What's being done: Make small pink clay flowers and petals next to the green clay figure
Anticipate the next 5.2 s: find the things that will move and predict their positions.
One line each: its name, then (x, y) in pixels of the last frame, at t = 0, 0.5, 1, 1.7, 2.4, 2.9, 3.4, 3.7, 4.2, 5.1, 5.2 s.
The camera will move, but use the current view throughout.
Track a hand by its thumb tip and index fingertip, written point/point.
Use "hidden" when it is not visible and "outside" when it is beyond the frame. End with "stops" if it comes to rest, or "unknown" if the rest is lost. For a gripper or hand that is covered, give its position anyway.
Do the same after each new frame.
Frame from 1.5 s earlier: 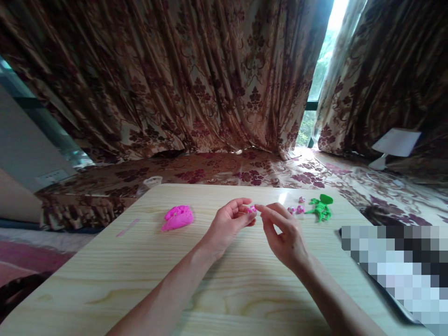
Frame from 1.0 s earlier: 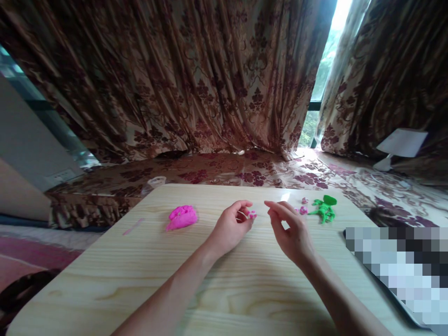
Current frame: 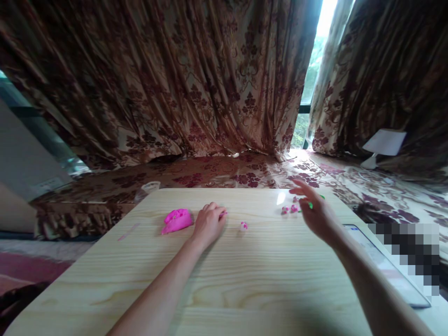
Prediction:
small pink clay piece: (225, 213) (225, 213) (225, 213) (225, 213) (225, 213) (224, 212) (243, 213) stops
left hand: (226, 214)/(228, 213) (226, 212)/(228, 212) (228, 211)/(227, 211) (227, 211)/(227, 211) (223, 213)/(224, 215) (225, 211)/(228, 213) (240, 212)/(242, 212) (242, 214)/(247, 215) (240, 215)/(245, 217) (241, 212)/(242, 221) (241, 213)/(242, 221)
right hand: (302, 203)/(293, 184) (352, 235)/(339, 218) (396, 257)/(382, 239) (434, 313)/(415, 296) (259, 208)/(248, 207) (256, 214)/(248, 211) (245, 218)/(242, 217) (247, 216)/(241, 215) (245, 219)/(238, 213) (247, 217)/(242, 216) (246, 217)/(241, 214)

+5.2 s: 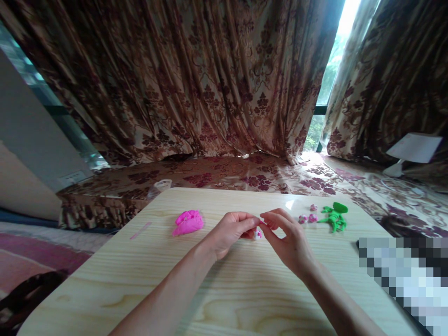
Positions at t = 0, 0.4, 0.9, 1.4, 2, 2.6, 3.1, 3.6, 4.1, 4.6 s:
left hand: (260, 221)/(260, 230) (260, 221)/(260, 229) (260, 222)/(260, 229) (251, 214)/(253, 214) (259, 219)/(266, 222) (257, 217)/(263, 222) (260, 220)/(264, 222) (260, 219)/(263, 222) (246, 203)/(264, 210) (243, 201)/(265, 209)
right hand: (265, 226)/(260, 221) (265, 226)/(259, 223) (265, 225)/(262, 229) (281, 210)/(277, 206) (266, 220)/(263, 218) (265, 223)/(259, 219) (268, 223)/(259, 216) (268, 222)/(260, 216) (270, 227)/(256, 209) (271, 229)/(258, 209)

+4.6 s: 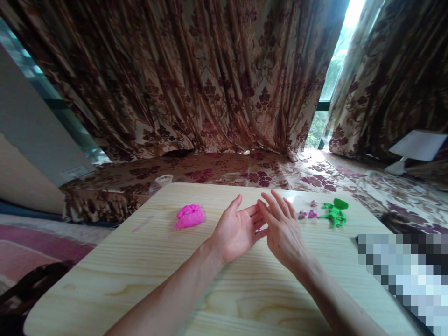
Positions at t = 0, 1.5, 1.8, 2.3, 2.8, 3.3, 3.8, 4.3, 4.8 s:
small pink clay piece: hidden (263, 216) (261, 217) (255, 209) (261, 214) (263, 216) (261, 217) (238, 209) (245, 212)
left hand: (244, 196)/(266, 203) (263, 215)/(263, 225) (262, 215)/(262, 223) (254, 208)/(256, 209) (260, 215)/(262, 215) (264, 216)/(265, 222) (260, 220)/(265, 222) (243, 210)/(247, 212) (245, 214)/(249, 207)
right hand: (272, 223)/(258, 203) (267, 220)/(262, 218) (272, 217)/(269, 217) (276, 209)/(275, 207) (270, 215)/(266, 211) (268, 216)/(262, 214) (268, 217)/(266, 217) (273, 213)/(271, 210) (273, 213)/(272, 212)

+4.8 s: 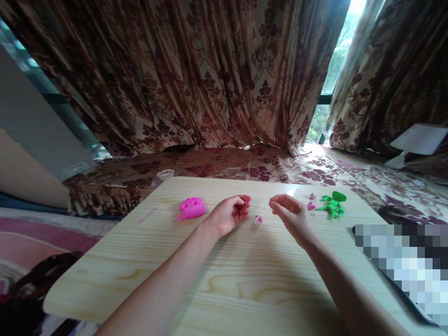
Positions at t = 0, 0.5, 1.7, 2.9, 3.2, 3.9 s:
white and pink clay flower: (258, 219) (258, 219) (257, 198) (262, 202) stops
left hand: (245, 205)/(249, 199) (245, 204)/(249, 203) (256, 202)/(258, 198) (262, 207)/(263, 202) (262, 207)/(263, 203) (258, 204)/(263, 200)

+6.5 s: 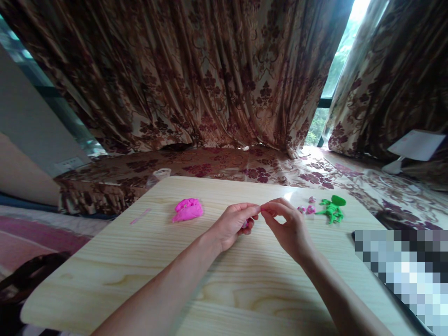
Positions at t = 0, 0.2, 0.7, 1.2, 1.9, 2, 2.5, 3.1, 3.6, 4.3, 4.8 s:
white and pink clay flower: (245, 224) (246, 225) (243, 222) (244, 218) (249, 206) (250, 204) (250, 205) (251, 206) (253, 205) (256, 206) (258, 209)
small pink clay piece: (260, 209) (260, 209) (258, 208) (252, 202) (250, 198) (251, 198) (250, 198) (251, 199) (253, 199) (258, 198) (260, 200)
left hand: (261, 209)/(262, 214) (261, 210)/(261, 215) (257, 209)/(254, 215) (251, 202)/(255, 203) (252, 210)/(253, 199) (254, 207)/(254, 199) (254, 209)/(254, 199) (252, 210)/(256, 200) (253, 211)/(256, 200) (261, 210)/(263, 199) (263, 212)/(265, 200)
right hand: (267, 212)/(262, 212) (266, 213)/(261, 211) (275, 206)/(272, 207) (267, 209)/(263, 208) (265, 211)/(262, 213) (266, 210)/(264, 212) (268, 209)/(264, 205) (269, 208)/(266, 201) (270, 208)/(266, 202) (270, 210)/(265, 206) (270, 210)/(266, 209)

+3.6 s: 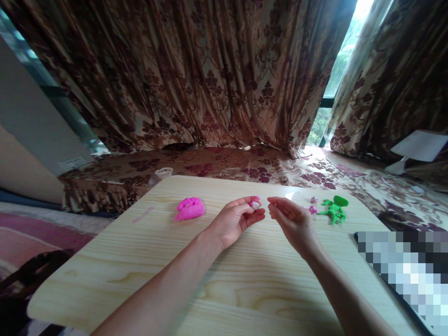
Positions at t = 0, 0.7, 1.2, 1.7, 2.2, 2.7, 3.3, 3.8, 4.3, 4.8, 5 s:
white and pink clay flower: (255, 204) (258, 206) (260, 208) (261, 206) (260, 205) (263, 214) (257, 213) (258, 218) stops
small pink clay piece: (255, 199) (260, 197) (262, 200) (261, 199) (259, 197) (264, 204) (271, 203) (266, 210) (263, 209) stops
left hand: (256, 211)/(259, 200) (264, 209)/(265, 198) (265, 211)/(267, 200) (265, 209)/(266, 200) (262, 208)/(265, 199) (267, 216)/(275, 208) (257, 216)/(264, 208) (265, 211)/(267, 218) stops
right hand: (272, 208)/(268, 201) (273, 209)/(267, 205) (272, 209)/(268, 208) (273, 211)/(264, 203) (274, 212)/(266, 198) (272, 210)/(266, 206) (280, 200)/(277, 198) (270, 207)/(266, 206) (266, 211)/(264, 210) (270, 210)/(262, 208) (267, 213)/(261, 211)

